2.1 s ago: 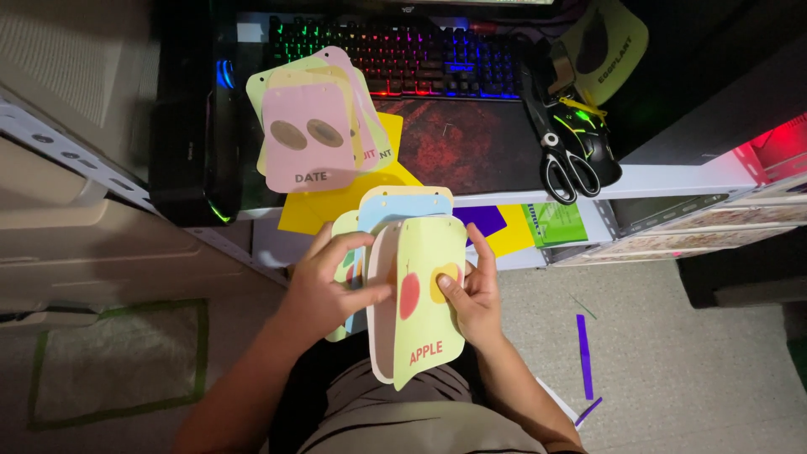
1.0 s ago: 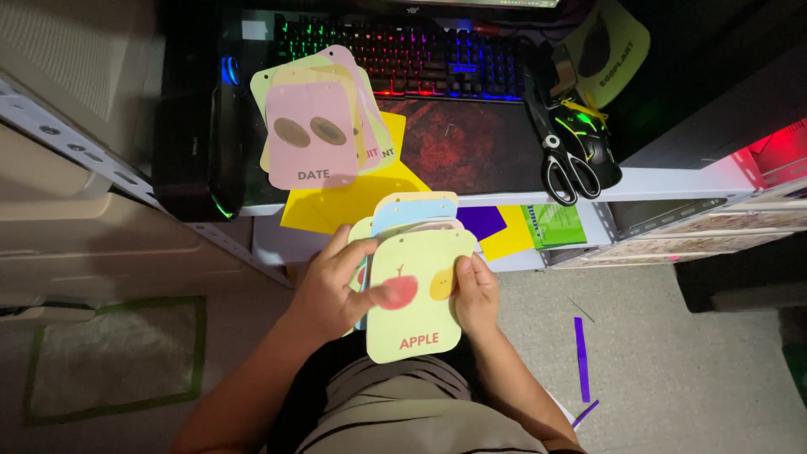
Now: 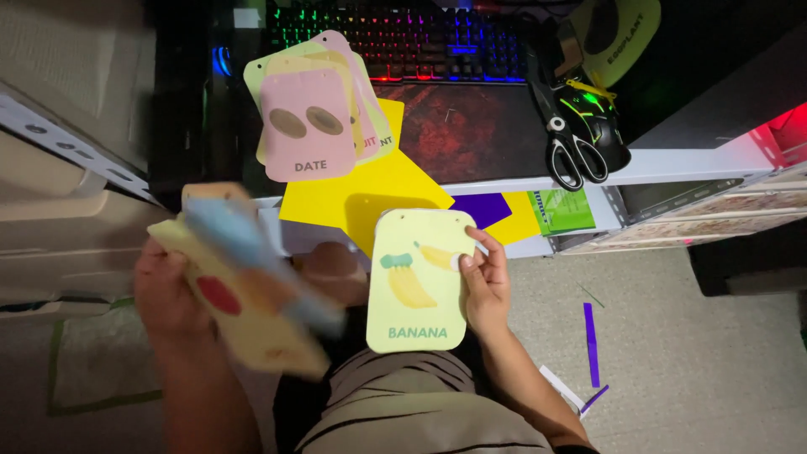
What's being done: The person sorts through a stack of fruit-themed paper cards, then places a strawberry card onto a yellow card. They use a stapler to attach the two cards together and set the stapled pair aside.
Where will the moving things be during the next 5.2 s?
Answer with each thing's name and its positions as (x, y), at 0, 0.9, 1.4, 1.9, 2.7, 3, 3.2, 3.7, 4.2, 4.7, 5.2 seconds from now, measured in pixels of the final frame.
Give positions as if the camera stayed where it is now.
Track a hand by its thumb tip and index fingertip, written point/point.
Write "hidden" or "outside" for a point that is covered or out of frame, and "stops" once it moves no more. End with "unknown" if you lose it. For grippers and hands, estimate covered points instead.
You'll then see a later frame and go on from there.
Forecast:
stack of fruit flashcards (apple, banana, strawberry, grape): (242, 285) (378, 287) (370, 285) (374, 304) (340, 309) (361, 308) (293, 249) (403, 296) (407, 295) (309, 269) (319, 265)
left hand: (182, 259)/(188, 240) (345, 250)/(340, 231) (329, 242)/(330, 233) (342, 256)/(343, 256) (342, 253)/(346, 242) (347, 269)/(333, 220) (265, 242)/(199, 207) (373, 264)/(365, 243) (379, 276)/(374, 258) (260, 242)/(258, 229) (258, 237)/(256, 234)
right hand: (466, 259)/(471, 234) (472, 258)/(479, 231) (477, 257)/(484, 231) (476, 258)/(482, 232) (476, 257)/(477, 236) (473, 259)/(480, 235) (481, 259)/(495, 230) (458, 270)/(469, 239) (461, 267)/(470, 235) (464, 271)/(471, 240) (505, 259)/(516, 233)

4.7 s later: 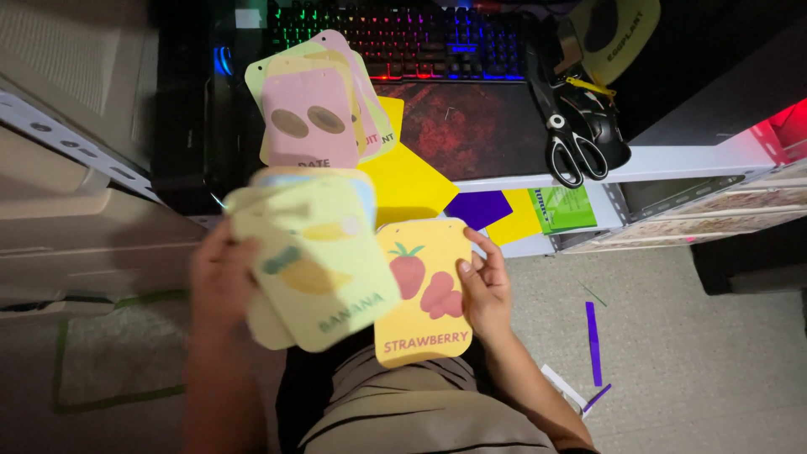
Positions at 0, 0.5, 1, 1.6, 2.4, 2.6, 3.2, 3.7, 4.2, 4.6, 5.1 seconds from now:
stack of fruit flashcards (apple, banana, strawberry, grape): (309, 261) (320, 258) (410, 285) (411, 285) (397, 291) (342, 271) (391, 284) (413, 288) (415, 285) (328, 247) (343, 274)
left hand: (261, 234)/(259, 221) (259, 230)/(257, 226) (348, 252)/(365, 232) (348, 253)/(372, 219) (358, 258)/(354, 256) (294, 239)/(293, 223) (317, 250)/(337, 241) (370, 254)/(371, 237) (365, 255)/(375, 232) (270, 227)/(272, 209) (303, 232)/(304, 214)
right hand: (463, 264)/(470, 234) (505, 253)/(516, 228) (467, 267)/(478, 236) (463, 262)/(471, 232) (459, 263)/(462, 234) (478, 261)/(481, 234) (483, 260)/(487, 231) (469, 261)/(468, 233) (467, 258)/(467, 228) (502, 251)/(509, 226) (505, 252)/(509, 222)

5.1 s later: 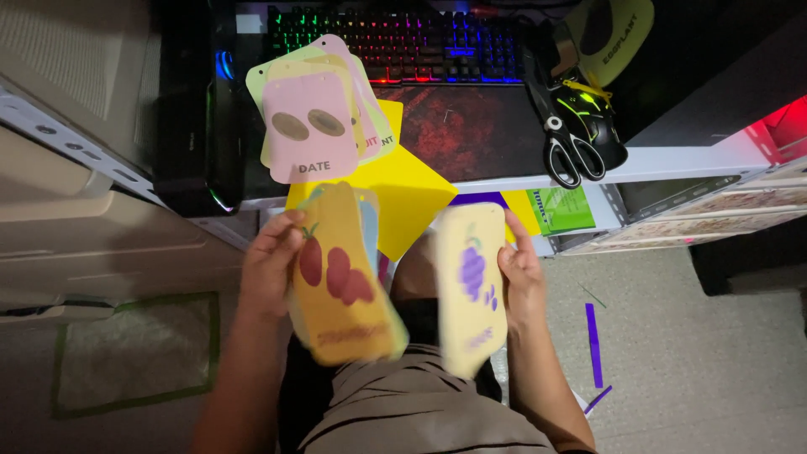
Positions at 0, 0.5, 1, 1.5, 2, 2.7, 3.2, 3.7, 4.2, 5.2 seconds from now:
stack of fruit flashcards (apple, banana, strawberry, grape): (343, 275) (305, 297) (323, 300) (336, 305) (406, 280) (419, 293) (418, 294) (414, 298) (416, 299) (492, 118)
left hand: (303, 234)/(304, 216) (333, 242)/(339, 213) (340, 242)/(343, 224) (341, 244)/(346, 225) (376, 261)/(364, 219) (379, 286)/(385, 286) (376, 293)/(377, 289) (392, 313)/(376, 313) (381, 293)/(378, 284) (456, 126)/(439, 97)
right hand: (503, 253)/(507, 223) (489, 248)/(477, 231) (495, 241)/(478, 230) (486, 245)/(484, 236) (475, 251)/(471, 240) (471, 261)/(471, 248) (473, 259)/(469, 247) (482, 288)/(470, 254) (486, 279)/(456, 256) (517, 133)/(524, 108)

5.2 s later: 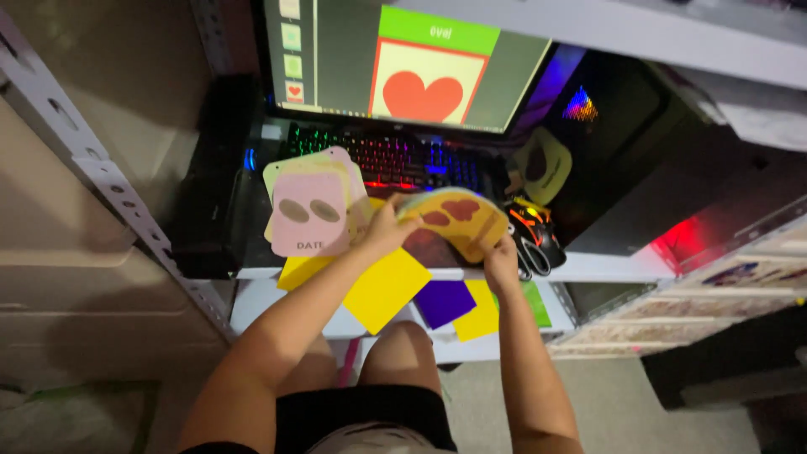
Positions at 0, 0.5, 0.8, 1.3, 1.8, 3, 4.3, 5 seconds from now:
stack of fruit flashcards (apple, banana, strawberry, grape): (454, 221) (448, 228) (450, 225) (457, 215) (466, 211) (472, 210) (442, 217) (422, 229)
pile of flashcards with pink date card on top: (313, 206) (313, 206) (313, 206) (313, 206) (327, 211) (345, 214) (419, 178) hidden
left hand: (425, 225)/(413, 202) (415, 224)/(418, 199) (410, 223)/(435, 190) (319, 216)/(275, 190) (309, 212)/(257, 167) (315, 211)/(296, 191) (373, 203)/(364, 186) (380, 221)/(379, 189)
right hand: (474, 233)/(478, 215) (460, 237)/(468, 228) (455, 234)/(466, 229) (472, 227)/(476, 226) (481, 226)/(485, 225) (488, 223)/(492, 221) (465, 224)/(475, 219) (462, 243)/(469, 213)

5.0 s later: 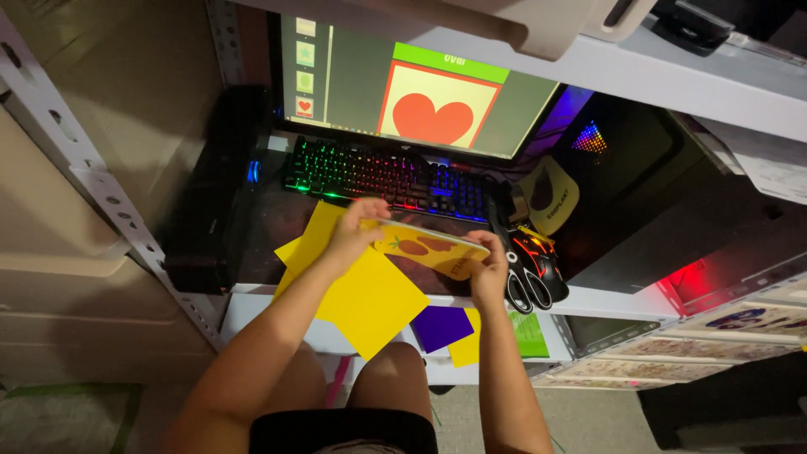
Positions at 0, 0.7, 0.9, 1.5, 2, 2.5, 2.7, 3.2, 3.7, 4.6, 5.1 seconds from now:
stack of fruit flashcards (apple, banana, strawberry, grape): (426, 247) (431, 241) (432, 242) (428, 248) (441, 234) (447, 252) stops
yellow card sheet: (353, 281) (353, 281) (353, 281) (353, 281) (353, 281) (353, 286) (357, 285) (374, 319) (381, 326) (392, 313) (444, 347)
left hand: (385, 236)/(386, 204) (398, 230)/(400, 212) (397, 228)/(408, 211) (394, 238)/(393, 217) (371, 245)/(359, 212) (335, 269)/(305, 219) (321, 236)/(319, 223) (352, 250)/(356, 229) (330, 300)/(328, 267) (351, 333)/(348, 289) (418, 368)/(404, 300)
right hand: (466, 264)/(475, 234) (467, 242)/(472, 230) (480, 231)/(471, 243) (437, 253)/(449, 250) (455, 240)/(462, 243) (469, 259)/(494, 244) (470, 264)/(502, 235) (401, 300)/(399, 298) (418, 317)/(423, 295) (434, 318)/(452, 293) (474, 316)/(447, 295)

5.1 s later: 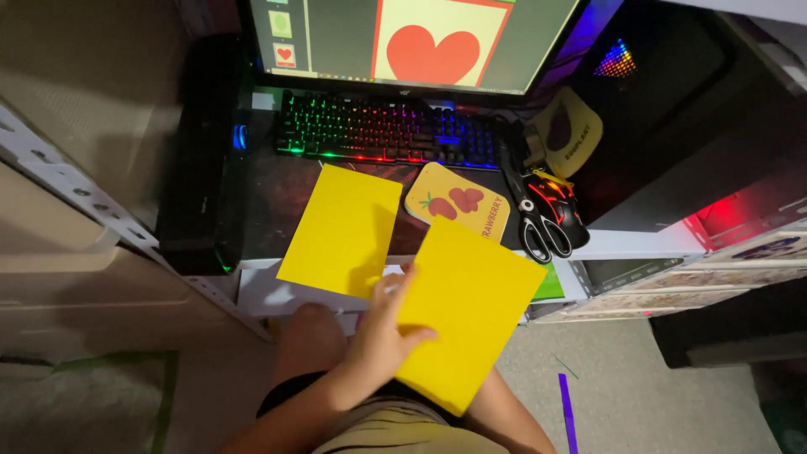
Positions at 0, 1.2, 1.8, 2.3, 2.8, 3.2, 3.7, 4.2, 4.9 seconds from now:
yellow card sheet: (462, 313) (374, 256) (369, 265) (370, 263) (370, 263) (369, 263) (369, 263) (370, 262) (375, 257)
left hand: (435, 334)/(416, 266) (394, 345)/(336, 284) (393, 359)/(331, 295) (393, 349)/(328, 295) (392, 350)/(327, 299) (392, 350)/(327, 299) (392, 349)/(328, 299) (393, 349)/(330, 301) (387, 342)/(338, 298)
right hand: (492, 276)/(461, 256) (435, 316)/(432, 288) (438, 309)/(435, 285) stops

